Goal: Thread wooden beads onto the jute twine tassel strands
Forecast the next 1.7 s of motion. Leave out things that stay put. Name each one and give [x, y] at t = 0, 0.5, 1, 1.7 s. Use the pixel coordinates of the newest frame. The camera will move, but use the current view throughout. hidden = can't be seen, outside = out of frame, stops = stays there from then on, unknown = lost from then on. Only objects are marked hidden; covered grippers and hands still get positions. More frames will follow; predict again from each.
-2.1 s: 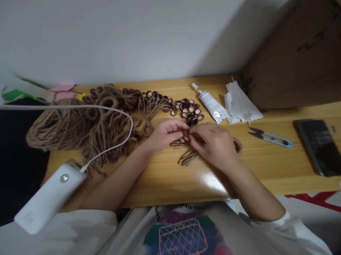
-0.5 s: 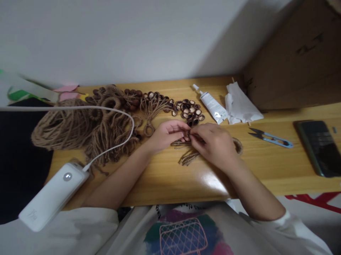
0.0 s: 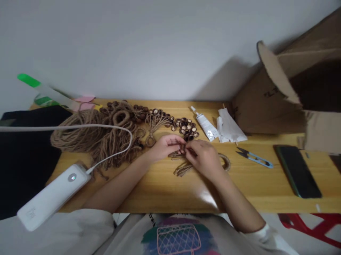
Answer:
looped jute twine tassel: [188, 164] [188, 165] [178, 155] [186, 164]

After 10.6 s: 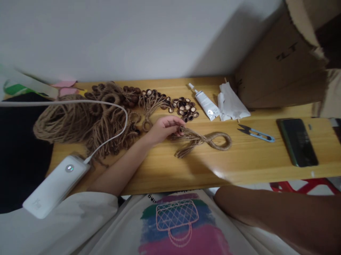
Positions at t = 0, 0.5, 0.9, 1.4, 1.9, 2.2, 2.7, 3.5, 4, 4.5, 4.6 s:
looped jute twine tassel: [201, 140] [201, 139] [202, 139] [190, 142] stops

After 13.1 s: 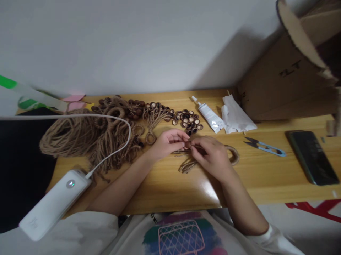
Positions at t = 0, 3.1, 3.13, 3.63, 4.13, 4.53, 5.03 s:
looped jute twine tassel: [193, 159] [204, 156] [203, 155] [202, 154] [194, 156] stops

